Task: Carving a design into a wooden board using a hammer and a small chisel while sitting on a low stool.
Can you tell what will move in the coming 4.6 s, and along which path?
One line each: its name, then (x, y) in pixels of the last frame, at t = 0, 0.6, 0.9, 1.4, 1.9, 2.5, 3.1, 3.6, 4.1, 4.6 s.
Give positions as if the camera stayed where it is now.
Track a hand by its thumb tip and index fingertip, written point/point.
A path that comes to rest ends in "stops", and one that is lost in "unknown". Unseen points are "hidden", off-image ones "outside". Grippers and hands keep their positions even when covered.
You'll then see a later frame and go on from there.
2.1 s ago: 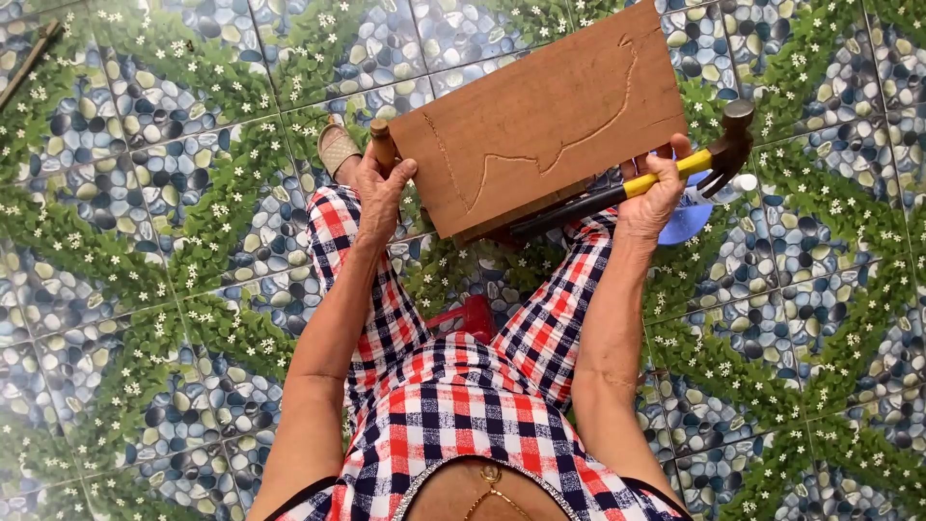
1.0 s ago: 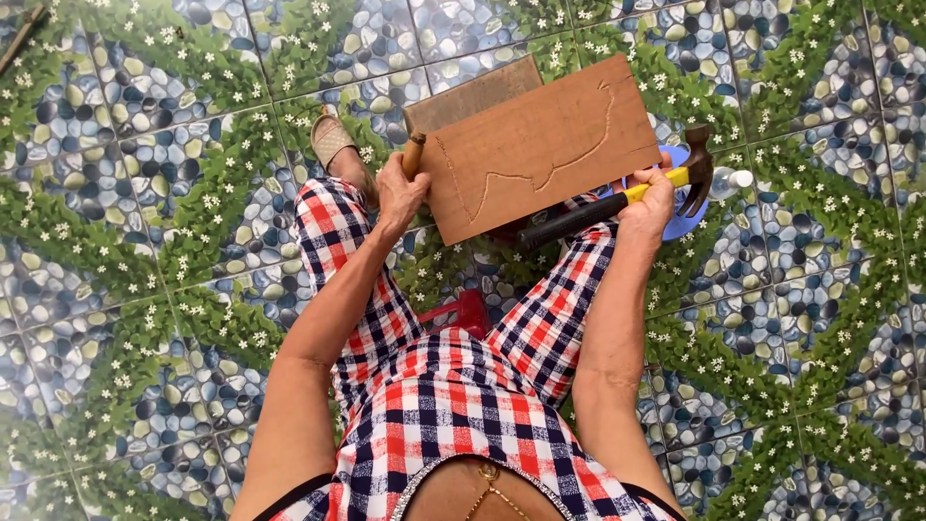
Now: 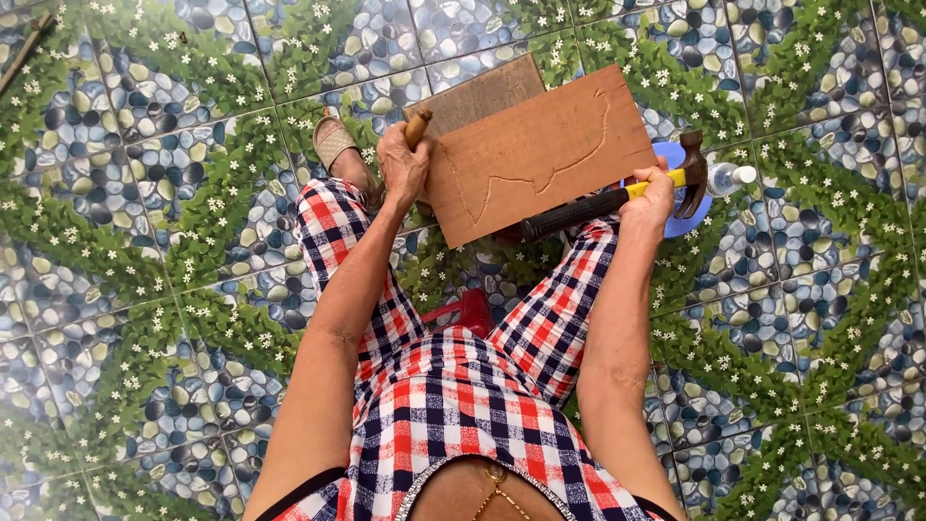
yellow and black claw hammer: (628, 192) (622, 190) (625, 189) (627, 190) (628, 191) (629, 280) (537, 326) (533, 302) (542, 290) (541, 287)
wooden-handled chisel: (407, 148) (371, 132) (391, 153) (430, 184) (443, 204) (472, 222) (471, 214) (472, 207) (473, 194) (471, 192)
left hand: (426, 137)/(412, 136) (407, 131)/(393, 135) (414, 154)/(399, 151) (445, 184)/(437, 177) (458, 204)/(453, 195) (483, 222)/(474, 203) (484, 212)/(473, 193) (484, 205)/(473, 188) (468, 198)/(470, 176) (465, 192)/(468, 172)
right hand: (637, 176)/(661, 159) (632, 174)/(659, 158) (634, 174)/(662, 157) (634, 175)/(664, 158) (637, 176)/(667, 159) (617, 270)/(603, 267) (518, 317)/(515, 301) (510, 300)/(511, 288) (519, 294)/(524, 273) (511, 295)/(510, 279)

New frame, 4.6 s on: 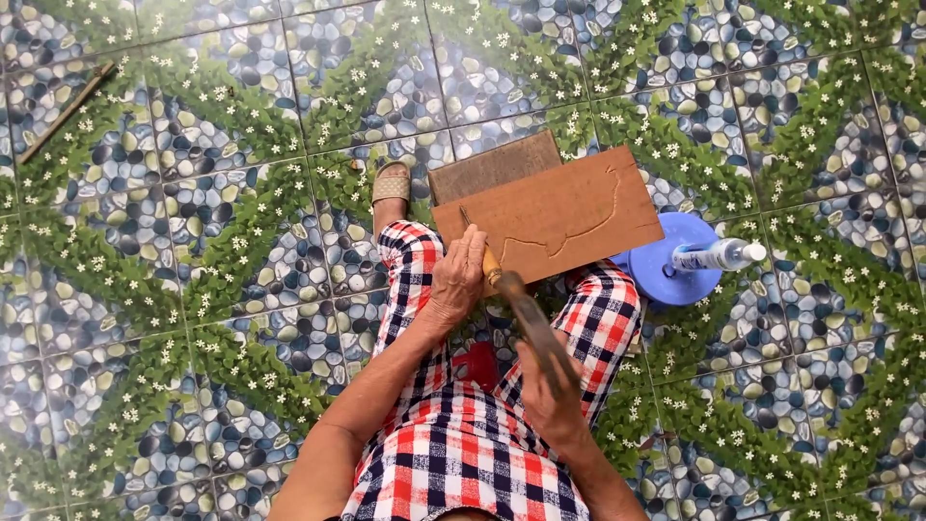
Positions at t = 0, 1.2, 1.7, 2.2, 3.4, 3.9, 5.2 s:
yellow and black claw hammer: (546, 349) (544, 359) (562, 351) (593, 337) (584, 222) stops
wooden-handled chisel: (482, 249) (490, 269) (473, 265) (439, 196) (422, 210) (406, 221) (518, 320)
left hand: (475, 249)/(480, 231) (482, 272)/(491, 252) (484, 268)/(475, 242) (471, 209)/(446, 193) (447, 220)/(436, 211) (438, 235)/(422, 227) (450, 224)/(448, 223)
right hand: (516, 354)/(515, 339) (522, 365)/(531, 344) (545, 347)/(544, 335) (614, 297)/(589, 284) (553, 187)/(565, 171) (542, 199)/(556, 165) (524, 337)/(529, 330)

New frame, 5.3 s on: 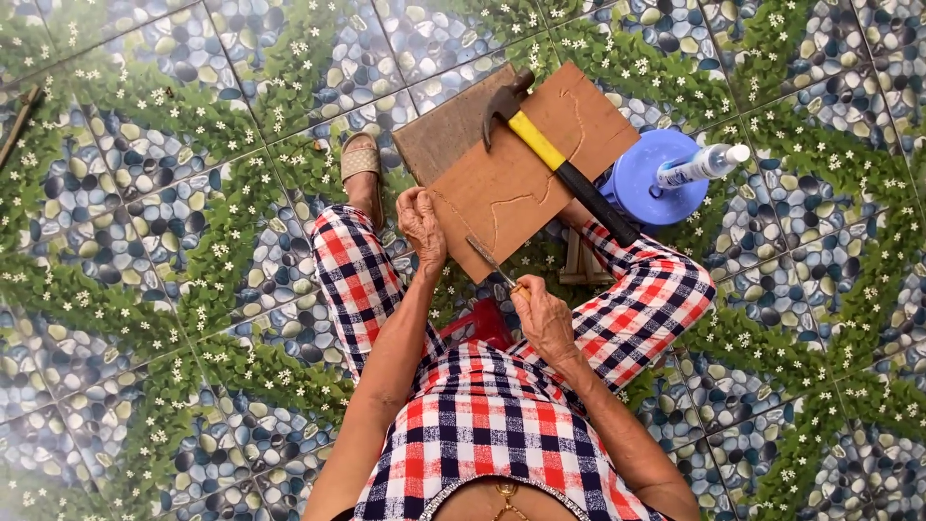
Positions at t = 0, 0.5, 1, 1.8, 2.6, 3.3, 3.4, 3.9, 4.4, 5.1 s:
wooden-handled chisel: (509, 282) (513, 271) (509, 268) (511, 275) (521, 271) (493, 224) (493, 223) (504, 232) (513, 218) (503, 243)
left hand: (422, 191)/(423, 190) (420, 193)/(422, 192) (422, 193)/(424, 193) (423, 193)/(425, 194) (422, 195)/(423, 195) (427, 196)/(424, 193) (428, 197)/(425, 194) (428, 196)/(424, 194) (429, 208)/(427, 184) (479, 224)/(481, 217)
right hand: (516, 294)/(520, 283) (517, 287)/(511, 265) (523, 287)/(503, 254) (520, 290)/(501, 257) (520, 281)/(509, 251) (492, 232)/(464, 205) (495, 228)/(464, 203) (509, 258)/(477, 212) (512, 224)/(507, 218) (488, 226)/(490, 236)

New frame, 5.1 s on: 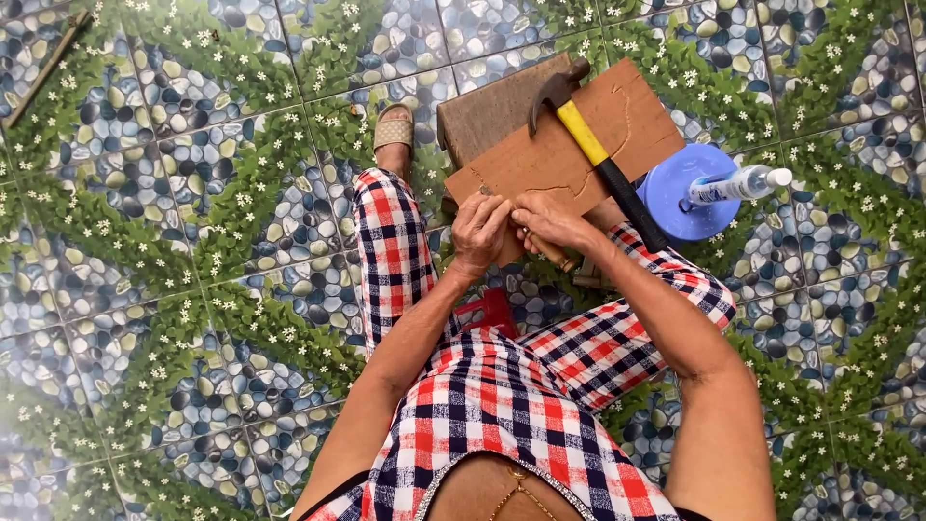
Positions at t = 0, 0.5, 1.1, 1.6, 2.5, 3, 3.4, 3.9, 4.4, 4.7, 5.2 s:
wooden-handled chisel: (527, 232) (516, 218) (516, 202) (519, 201) (543, 219) (530, 192) (532, 198) (534, 196) (541, 202) (535, 199) (525, 219)
left hand: (506, 209)/(510, 203) (479, 212)/(488, 193) (454, 182)/(450, 171) (457, 180)/(453, 172) (457, 182)/(453, 173) (458, 180)/(453, 171) (463, 179)/(455, 170) (452, 184)/(452, 172) (477, 179)/(449, 169) (452, 175)/(452, 175) (452, 177)/(453, 178)
right hand: (513, 213)/(513, 224) (505, 216)/(498, 208) (499, 192)/(495, 193) (500, 199)/(495, 191) (522, 216)/(511, 209) (502, 189)/(496, 187) (504, 198)/(499, 187) (509, 192)/(503, 187) (506, 184)/(507, 190) (500, 188)/(498, 188) (497, 207)/(493, 199)

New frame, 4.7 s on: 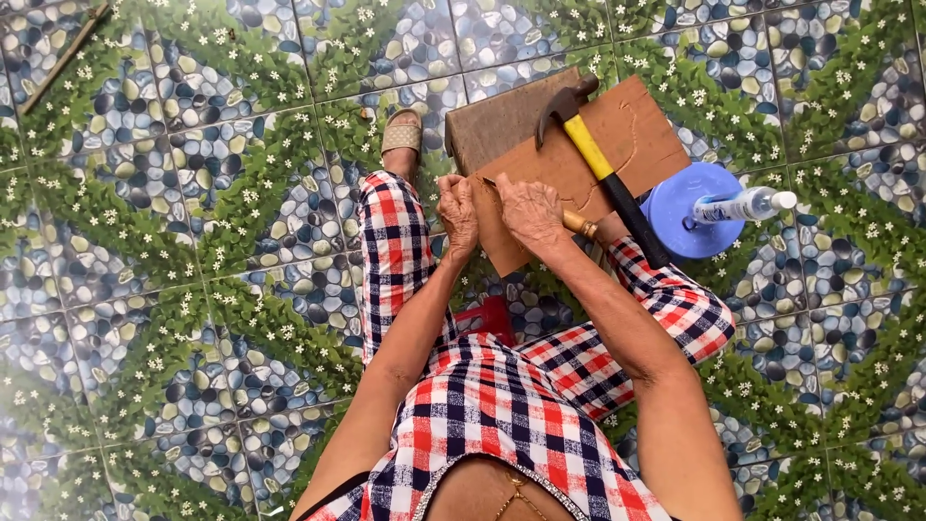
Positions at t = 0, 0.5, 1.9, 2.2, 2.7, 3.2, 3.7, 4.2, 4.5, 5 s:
wooden-handled chisel: (543, 207) (532, 226) (539, 233) (538, 220) (550, 242) (549, 229) (539, 217) (551, 246) (564, 260) (599, 298)
right hand: (508, 194)/(507, 194) (505, 214)/(501, 205) (507, 211)/(511, 217) (507, 205)/(504, 204) (519, 229)/(515, 219) (515, 211)/(517, 208) (508, 210)/(503, 203) (519, 232)/(518, 223) (529, 246)/(529, 238) (556, 276)/(561, 275)

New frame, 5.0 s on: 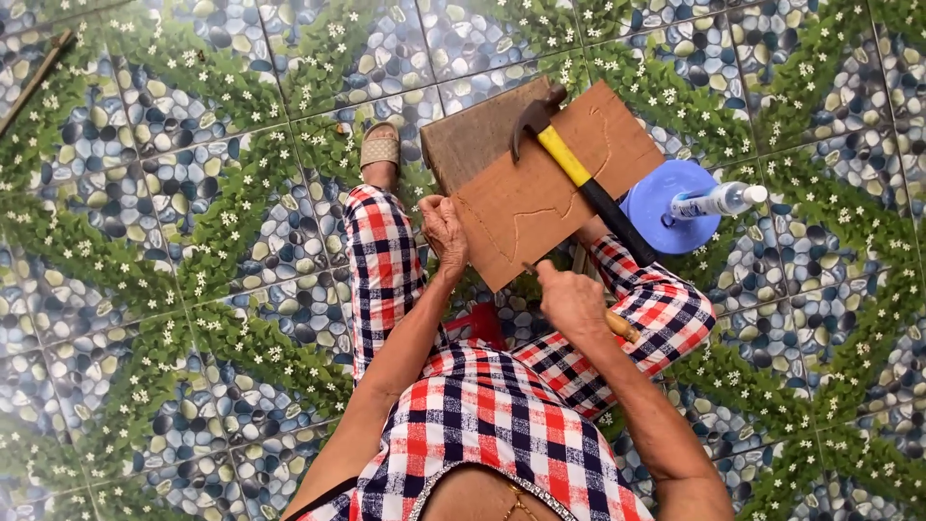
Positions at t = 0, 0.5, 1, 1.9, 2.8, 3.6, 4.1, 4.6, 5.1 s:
yellow and black claw hammer: (582, 178) (582, 178) (582, 178) (582, 178) (582, 178) (582, 178) (582, 178) (582, 178) (557, 184)
wooden-handled chisel: (583, 302) (583, 276) (536, 256) (511, 238) (520, 240) (512, 238) (549, 295) (634, 242) hidden
left hand: (442, 197)/(441, 199) (466, 195)/(441, 151) (442, 211)/(429, 205) (451, 197)/(441, 206) (451, 197)/(441, 208) (452, 197)/(442, 207) (450, 197)/(442, 207) (451, 194)/(438, 189) (439, 192)/(430, 214)
right hand: (539, 283)/(545, 281) (573, 260)/(570, 263) (501, 229)/(509, 229) (482, 222)/(477, 221) (493, 225)/(490, 219) (484, 224)/(479, 219) (521, 279)/(516, 271) (596, 207)/(620, 205) (543, 218)/(572, 221)

